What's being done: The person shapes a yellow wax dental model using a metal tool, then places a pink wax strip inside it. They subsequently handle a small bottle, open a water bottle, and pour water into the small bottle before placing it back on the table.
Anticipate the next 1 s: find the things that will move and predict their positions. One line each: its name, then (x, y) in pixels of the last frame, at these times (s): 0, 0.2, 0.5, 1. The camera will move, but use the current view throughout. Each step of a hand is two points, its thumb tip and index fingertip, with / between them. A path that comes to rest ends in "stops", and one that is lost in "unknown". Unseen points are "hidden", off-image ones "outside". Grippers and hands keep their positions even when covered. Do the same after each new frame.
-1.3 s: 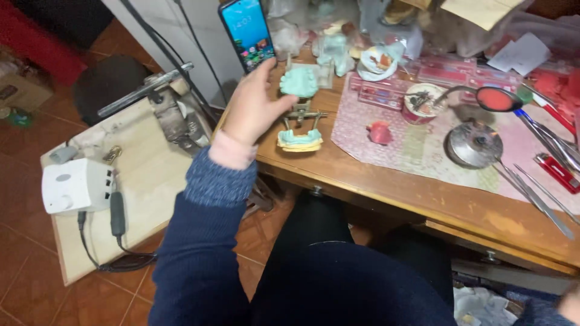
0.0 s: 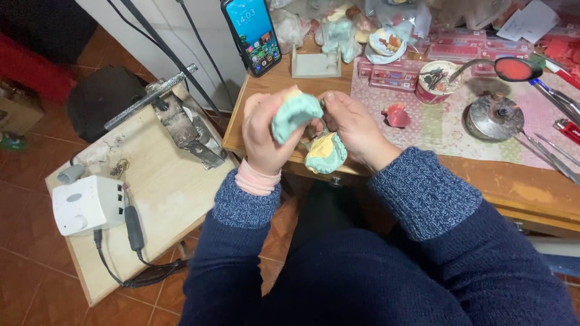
articulator half with green upper dental cast: (295, 114) (299, 132) (201, 117) (223, 145)
articulator half with yellow and green lower dental cast: (325, 151) (323, 155) (315, 146) (303, 103)
left hand: (301, 116)/(273, 91) (312, 132)/(287, 125) (240, 119)/(199, 101) (235, 155)/(222, 131)
right hand: (329, 95)/(315, 106) (326, 95)/(312, 108) (320, 90)/(315, 109) (322, 61)/(319, 57)

